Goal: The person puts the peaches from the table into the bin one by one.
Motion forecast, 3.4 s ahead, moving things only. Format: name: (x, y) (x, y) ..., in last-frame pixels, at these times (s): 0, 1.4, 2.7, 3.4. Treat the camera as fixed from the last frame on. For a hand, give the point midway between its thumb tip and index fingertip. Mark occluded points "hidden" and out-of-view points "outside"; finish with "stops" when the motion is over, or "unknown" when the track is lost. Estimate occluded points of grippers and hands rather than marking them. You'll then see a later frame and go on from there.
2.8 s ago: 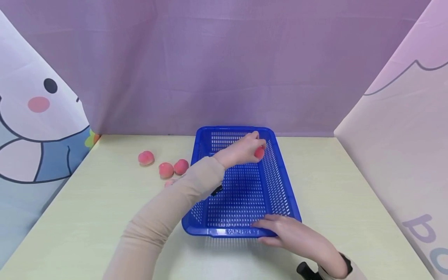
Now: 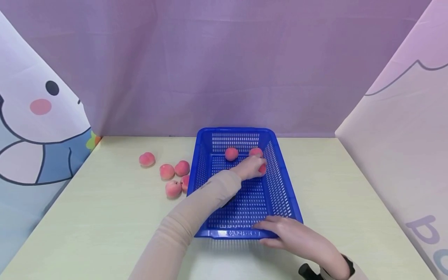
left hand: (264, 170) (263, 166) (254, 172) (239, 169)

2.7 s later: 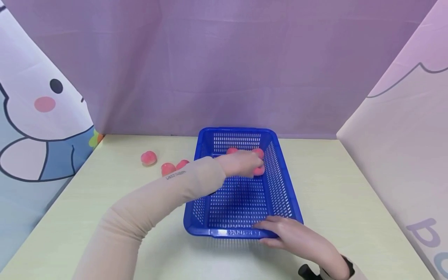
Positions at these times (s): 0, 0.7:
left hand: (255, 172) (240, 169)

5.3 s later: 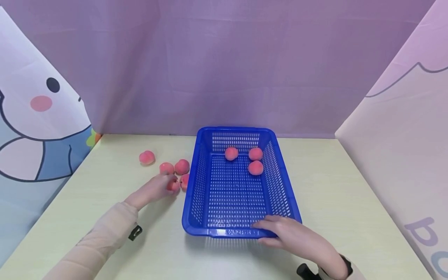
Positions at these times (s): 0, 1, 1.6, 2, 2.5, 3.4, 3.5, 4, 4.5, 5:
pink peach: (173, 186) (172, 182) (171, 172) (172, 163) (178, 156) (198, 152) (200, 152) (211, 152) (220, 152) (229, 155)
left hand: (175, 187) (174, 184) (173, 174) (174, 164) (180, 158) (201, 153) (203, 153) (213, 153) (223, 154) (232, 156)

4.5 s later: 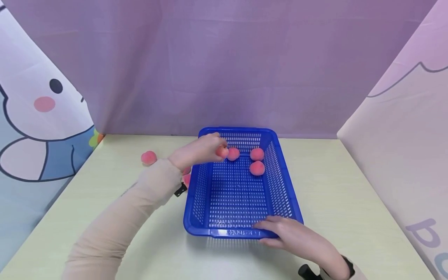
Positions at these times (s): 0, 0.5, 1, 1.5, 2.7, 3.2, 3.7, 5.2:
pink peach: (221, 152) (231, 155) (235, 158) (238, 161) (237, 166) (236, 168) (236, 170) (238, 173)
left hand: (224, 154) (234, 156) (239, 158) (240, 162) (238, 167) (237, 169) (236, 170) (242, 167)

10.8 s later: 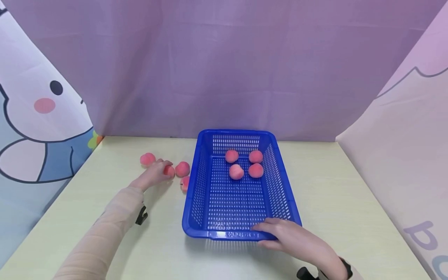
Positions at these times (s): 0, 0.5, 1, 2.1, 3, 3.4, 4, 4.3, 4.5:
pink peach: (168, 172) (168, 172) (167, 171) (166, 163) (179, 155) (190, 151) (210, 149) (218, 148) (222, 149)
left hand: (170, 171) (170, 171) (169, 170) (168, 162) (181, 153) (193, 150) (212, 146) (220, 146) (225, 148)

